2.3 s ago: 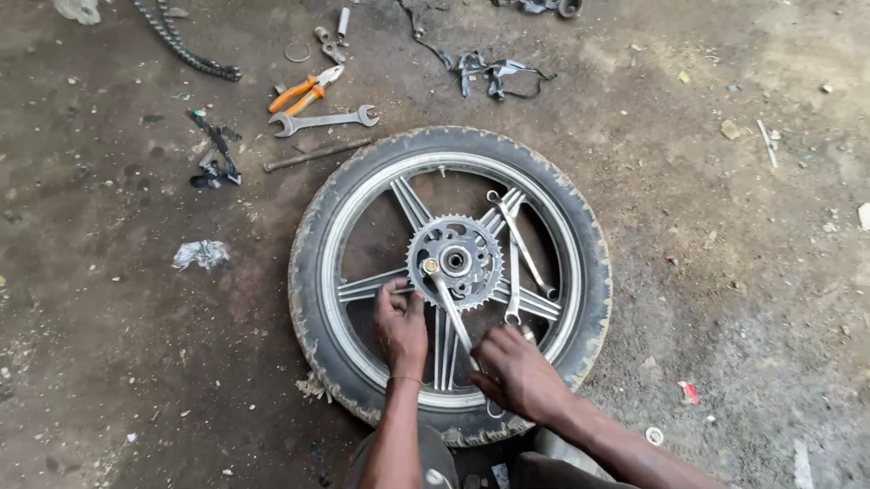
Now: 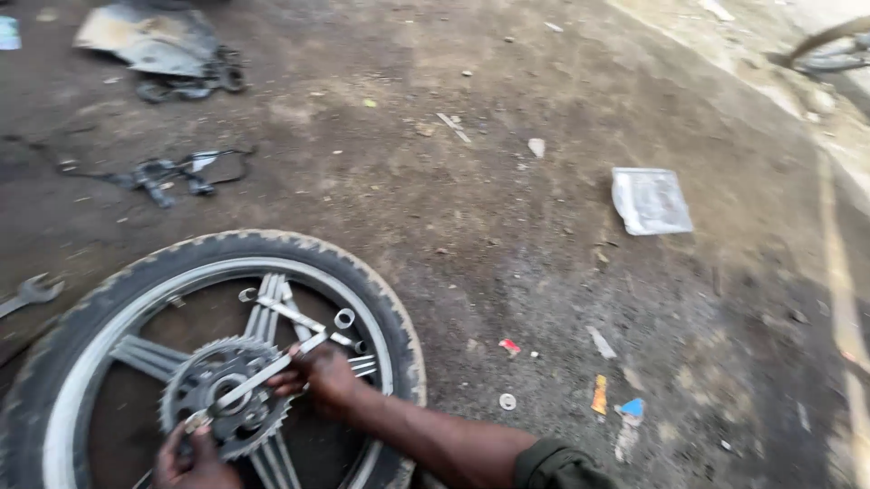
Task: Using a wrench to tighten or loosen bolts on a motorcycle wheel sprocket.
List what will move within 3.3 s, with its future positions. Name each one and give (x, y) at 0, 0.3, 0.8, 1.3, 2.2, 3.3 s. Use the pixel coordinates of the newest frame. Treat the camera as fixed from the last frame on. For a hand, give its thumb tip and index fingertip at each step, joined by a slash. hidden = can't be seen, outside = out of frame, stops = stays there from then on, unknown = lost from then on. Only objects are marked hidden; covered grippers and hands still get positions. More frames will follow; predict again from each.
large silver combination wrench: (272, 369) (150, 347) outside (241, 340) (283, 383) outside
left hand: (205, 426)/(194, 424) (203, 439)/(204, 443) (186, 462)/(194, 466) (195, 440)/(192, 434) (179, 446)/(174, 439) (128, 483)/(139, 481)
right hand: (284, 349)/(287, 356) (125, 379)/(152, 360) outside (228, 346)/(227, 345) (257, 388)/(239, 393) outside

